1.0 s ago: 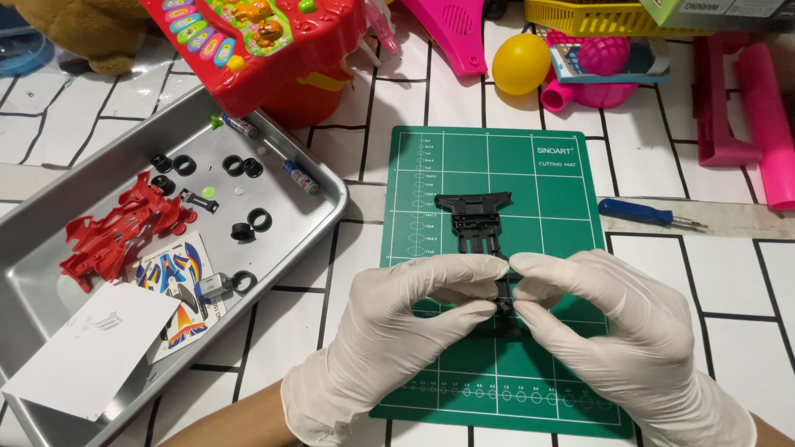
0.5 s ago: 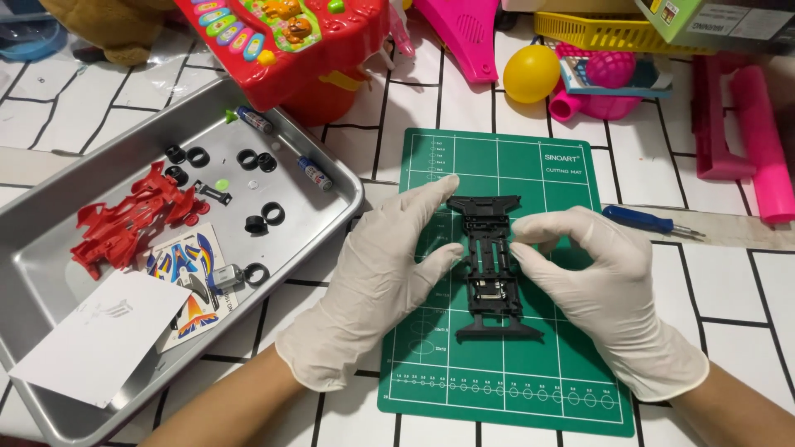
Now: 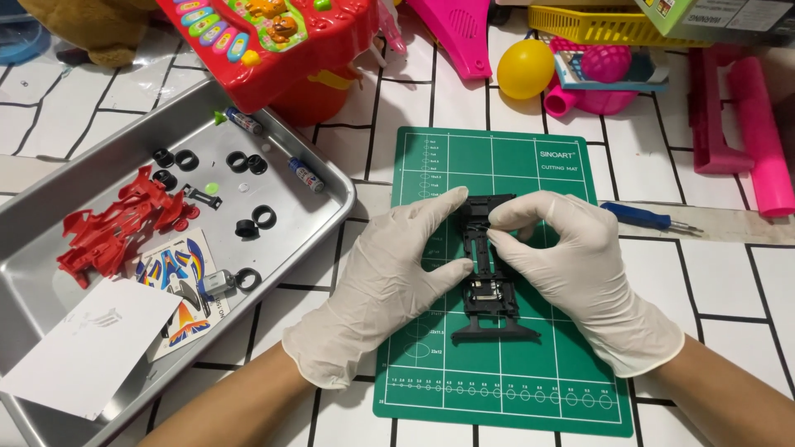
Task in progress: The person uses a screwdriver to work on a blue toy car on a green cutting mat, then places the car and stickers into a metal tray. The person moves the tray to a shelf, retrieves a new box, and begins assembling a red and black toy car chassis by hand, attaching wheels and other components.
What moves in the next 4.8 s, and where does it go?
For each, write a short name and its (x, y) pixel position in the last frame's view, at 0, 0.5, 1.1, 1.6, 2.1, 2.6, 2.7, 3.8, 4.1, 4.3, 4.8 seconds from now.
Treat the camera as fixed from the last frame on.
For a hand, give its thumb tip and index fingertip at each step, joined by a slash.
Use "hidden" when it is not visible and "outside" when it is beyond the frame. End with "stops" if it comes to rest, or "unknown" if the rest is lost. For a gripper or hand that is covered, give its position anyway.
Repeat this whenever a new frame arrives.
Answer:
left hand: (467, 264)/(464, 192) (469, 266)/(469, 211) (468, 268)/(472, 218) (467, 268)/(466, 208) (466, 268)/(473, 214) (467, 264)/(472, 216) (468, 263)/(472, 216) (467, 262)/(472, 214) (465, 261)/(472, 215) (465, 262)/(470, 214) (453, 239)/(457, 211)
right hand: (492, 228)/(499, 223) (490, 229)/(495, 222) (492, 226)/(492, 225) (491, 225)/(491, 224) (494, 223)/(493, 225) (498, 223)/(491, 204) (498, 225)/(490, 201) (498, 226)/(488, 195) (498, 226)/(487, 196) (498, 226)/(488, 195) (522, 204)/(514, 188)

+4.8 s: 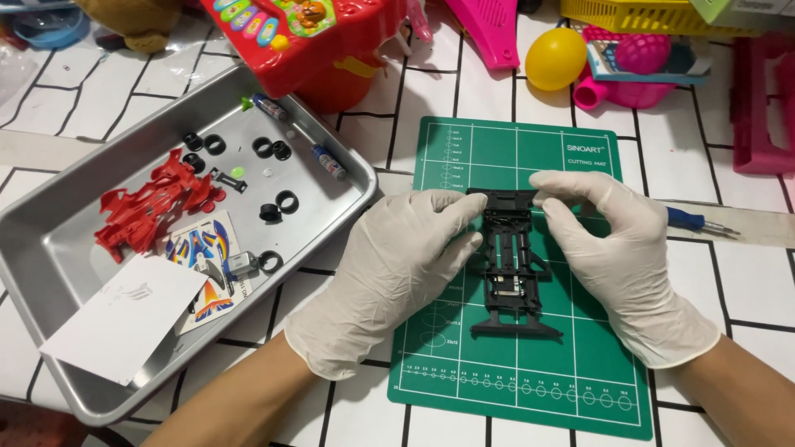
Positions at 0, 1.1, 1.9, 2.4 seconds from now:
red toy car body shell: (157, 205) (105, 152) hidden hidden
left hand: (471, 232)/(476, 204) (97, 174)/(114, 163) (167, 185)/(165, 136) (141, 192)/(148, 195)

